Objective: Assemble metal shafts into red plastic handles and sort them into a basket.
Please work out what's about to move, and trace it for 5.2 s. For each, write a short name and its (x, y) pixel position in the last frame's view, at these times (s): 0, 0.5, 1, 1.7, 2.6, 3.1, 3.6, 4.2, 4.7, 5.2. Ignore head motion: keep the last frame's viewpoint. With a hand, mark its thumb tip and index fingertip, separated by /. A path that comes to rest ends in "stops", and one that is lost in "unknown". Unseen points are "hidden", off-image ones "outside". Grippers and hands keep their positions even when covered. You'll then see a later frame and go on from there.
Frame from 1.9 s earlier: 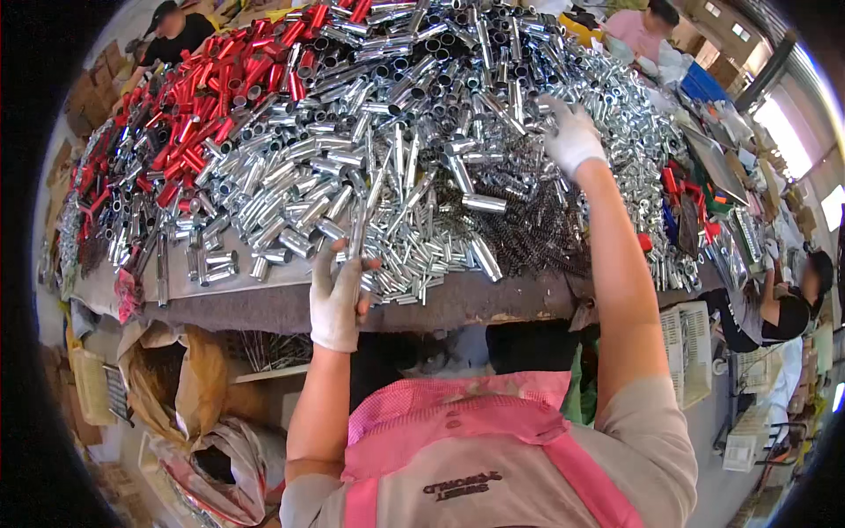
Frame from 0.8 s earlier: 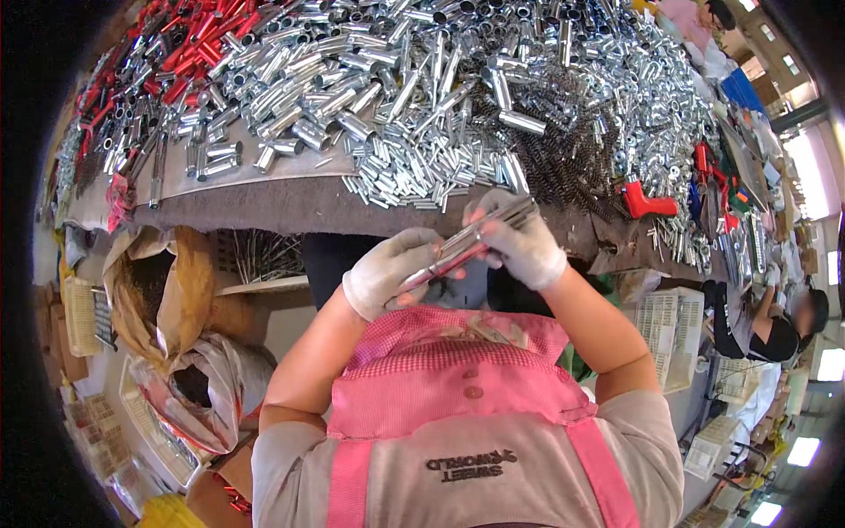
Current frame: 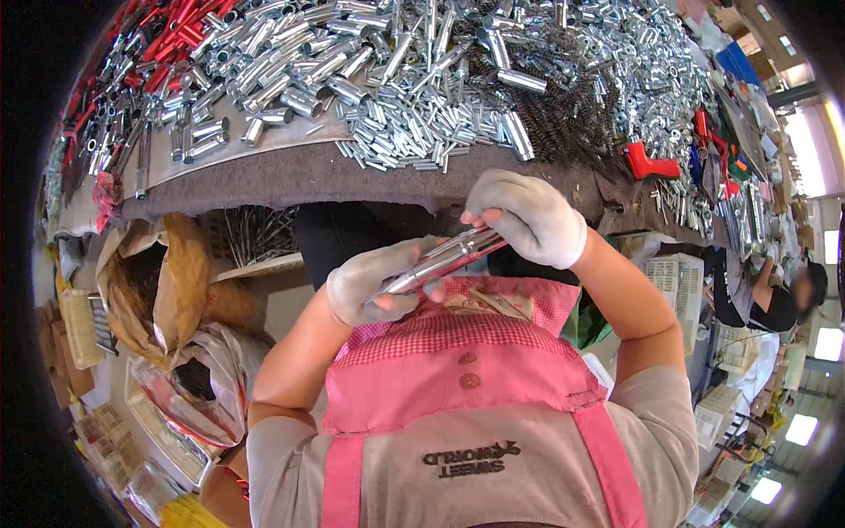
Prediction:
slim steel shaft: (403, 282) (400, 305) (387, 257) hidden (329, 210) hidden hidden hidden hidden hidden
slotted chrome tube: (465, 248) (442, 272) (406, 197) (439, 198) (310, 139) (391, 167) (458, 248) (415, 210) (473, 252) (457, 251)
red cylindrical sleeve: hidden hidden hidden hidden hidden (464, 100) (506, 236) (431, 175) (501, 240) (484, 238)
red pistol-grip handle: (648, 165) (648, 165) (648, 165) (648, 165) (648, 165) (648, 165) (648, 165) (648, 165) (648, 165) (654, 193)
black coil spring: hidden hidden hidden hidden hidden hidden hidden hidden (554, 232) (522, 221)
left hand: (419, 247)/(456, 248) (426, 261)/(450, 270) (379, 207)/(402, 199) (422, 222)/(431, 188) (308, 151)/(320, 145) (393, 191)/(379, 174) (465, 277)/(460, 244) (455, 210)/(448, 188) (506, 271)/(508, 230) (490, 261)/(482, 237)
right hand: (485, 212)/(469, 219) (447, 242)/(435, 239) (466, 152)/(461, 143) (449, 209)/(436, 196) outside (462, 118)/(449, 85) (506, 252)/(501, 217) (502, 85)/(497, 76) (560, 235)/(553, 217) (642, 199)/(642, 177)

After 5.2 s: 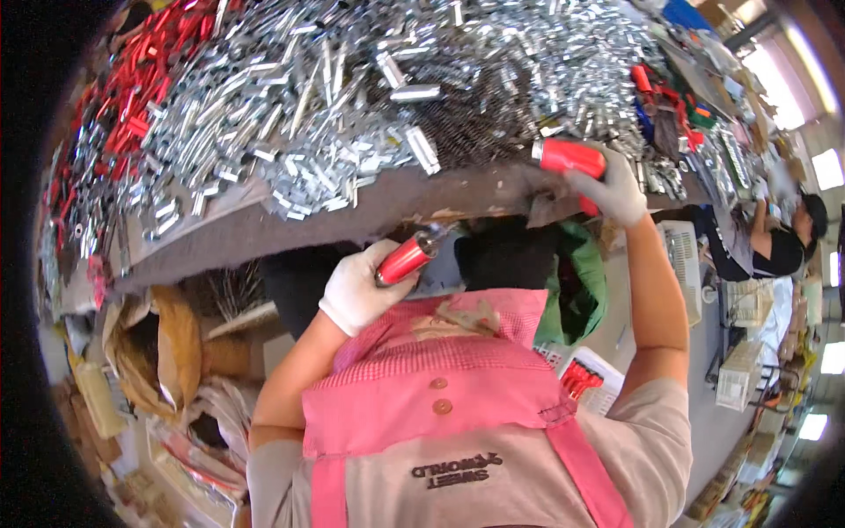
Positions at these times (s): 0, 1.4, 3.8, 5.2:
slotted chrome tube: (380, 279) (256, 227) (257, 191) (443, 208)
red cylindrical sleeve: (404, 260) (367, 266) (362, 237) hidden
red pistol-grip handle: (581, 164) (437, 306) (443, 283) hidden
left hand: (414, 281)/(402, 259) (319, 227)/(336, 214) (245, 197)/(268, 193) (424, 231)/(438, 206)
right hand: (565, 175)/(563, 151) (431, 252)/(406, 301) (423, 267)/(385, 264) (509, 166)/(488, 150)

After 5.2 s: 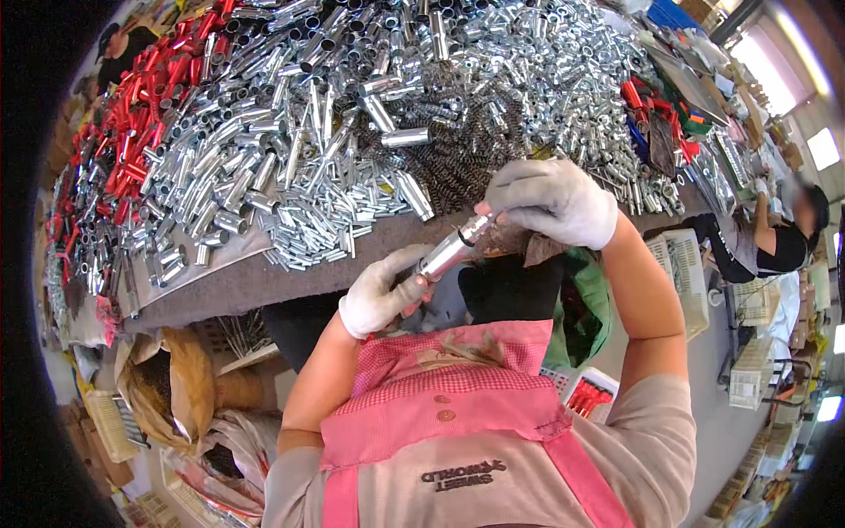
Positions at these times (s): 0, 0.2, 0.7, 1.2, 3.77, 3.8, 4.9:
slotted chrome tube: (442, 257) (443, 259) (413, 268) (424, 262) hidden hidden hidden
stepped metal nozzle: (478, 226) (479, 239) (435, 246) (452, 238) hidden hidden hidden
left hand: (424, 282)/(438, 255) (425, 283)/(435, 255) (405, 290)/(418, 265) (411, 284)/(425, 266) (436, 316)/(438, 323) (436, 316)/(438, 323) (438, 317)/(433, 313)
right hand: (505, 220)/(483, 205) (498, 241)/(482, 223) (547, 72)/(557, 71) (500, 209)/(471, 196) (459, 354)/(455, 337) (459, 354)/(454, 336) (458, 353)/(460, 331)

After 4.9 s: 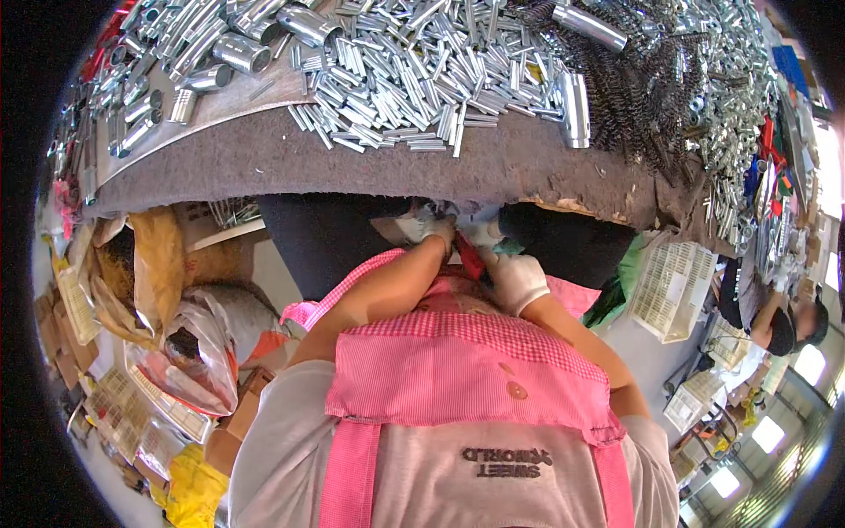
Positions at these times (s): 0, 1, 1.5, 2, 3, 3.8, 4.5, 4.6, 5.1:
red pistol-grip handle: (471, 259) hidden hidden (499, 247) (522, 413) (512, 402) (512, 408) (512, 408) hidden
left hand: (447, 215)/(441, 208) (455, 209)/(446, 199) (441, 208)/(435, 199) (454, 245)/(459, 218) (457, 123)/(450, 104) outside (296, 25)/(312, 16) (319, 57)/(339, 40) (451, 248)/(468, 234)
right hand: (481, 283)/(489, 256) (452, 251)/(457, 239) (452, 246)/(450, 237) (498, 279)/(500, 250) (518, 402)/(517, 401) (500, 399)/(498, 396) (482, 395)/(480, 391) (496, 381)/(495, 379) (594, 184)/(590, 165)

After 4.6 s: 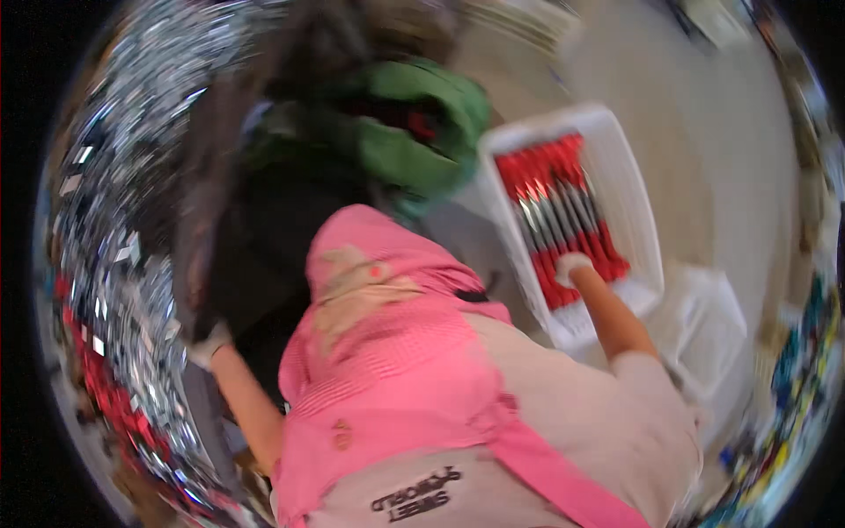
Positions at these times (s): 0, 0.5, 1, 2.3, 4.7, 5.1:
slim steel shaft: hidden hidden (111, 268) (183, 374) (165, 337) (176, 347)
slotted chrome tube: hidden hidden hidden hidden (97, 191) (149, 267)
left hand: (180, 328)/(181, 312) (241, 319)/(252, 298) (158, 305)/(149, 295) (178, 381)/(169, 364) (166, 354)/(174, 341) (176, 367)/(185, 351)
right hand: (556, 272)/(559, 270) (178, 263)/(175, 260) (105, 252)/(106, 251) (140, 312)/(133, 323) (111, 205)/(105, 195) (143, 251)/(144, 249)

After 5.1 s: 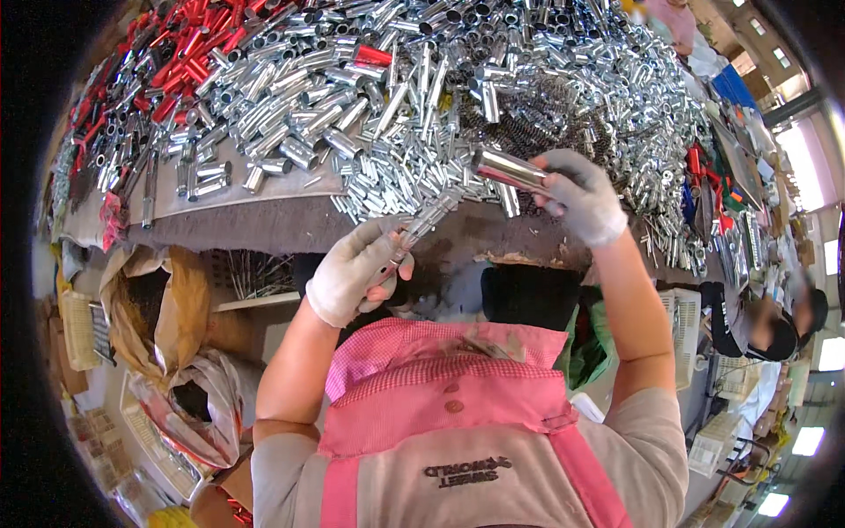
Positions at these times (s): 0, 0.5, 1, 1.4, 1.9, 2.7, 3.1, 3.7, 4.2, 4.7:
slim steel shaft: (420, 228) (405, 310) (401, 329) (368, 300) (388, 294) (357, 316) hidden hidden hidden hidden
slotted chrome tube: (512, 172) (472, 274) (439, 292) (386, 241) (406, 243) (349, 237) (398, 251) (412, 281) (429, 264) (482, 315)
red cylindrical sleeve: (374, 57) (374, 57) (374, 57) (374, 57) (374, 57) (372, 57) (441, 215) (435, 253) (450, 235) (505, 308)
black coil spring: hidden hidden hidden hidden hidden hidden hidden hidden (526, 132) (551, 310)
left hand: (390, 231)/(406, 235) (420, 284)/(438, 281) (429, 278)/(448, 285) (362, 248)/(382, 256) (385, 249)/(405, 253) (357, 260)/(367, 248) (402, 273)/(386, 248) (445, 286)/(428, 259) (467, 269)/(456, 256) (507, 338)/(521, 292)
right hand: (547, 183)/(533, 165) (501, 242)/(491, 249) (448, 243)/(434, 250) (454, 206)/(456, 198) (428, 245)/(426, 238) (365, 60)/(362, 32) (444, 221)/(434, 198) (464, 223)/(445, 202) (543, 134)/(535, 123) (564, 314)/(555, 302)

